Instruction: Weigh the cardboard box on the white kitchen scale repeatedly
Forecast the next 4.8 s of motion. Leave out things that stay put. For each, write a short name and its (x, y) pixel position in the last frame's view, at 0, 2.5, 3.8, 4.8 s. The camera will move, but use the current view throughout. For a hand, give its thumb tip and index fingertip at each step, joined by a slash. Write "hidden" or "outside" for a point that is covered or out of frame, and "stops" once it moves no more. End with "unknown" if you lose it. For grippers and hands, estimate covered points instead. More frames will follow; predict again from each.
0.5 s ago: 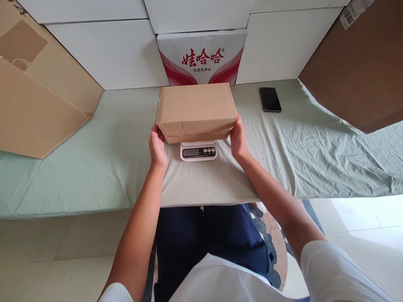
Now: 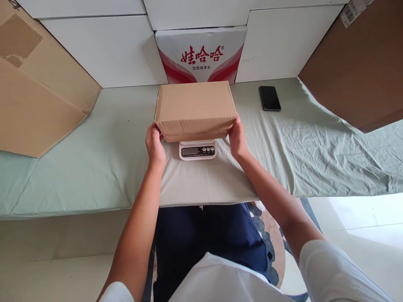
small brown cardboard box: (196, 110) (195, 91) (197, 111) (196, 111)
left hand: (153, 126)/(162, 123) (160, 95)/(172, 93) (157, 137)/(167, 121) (155, 136)/(164, 119)

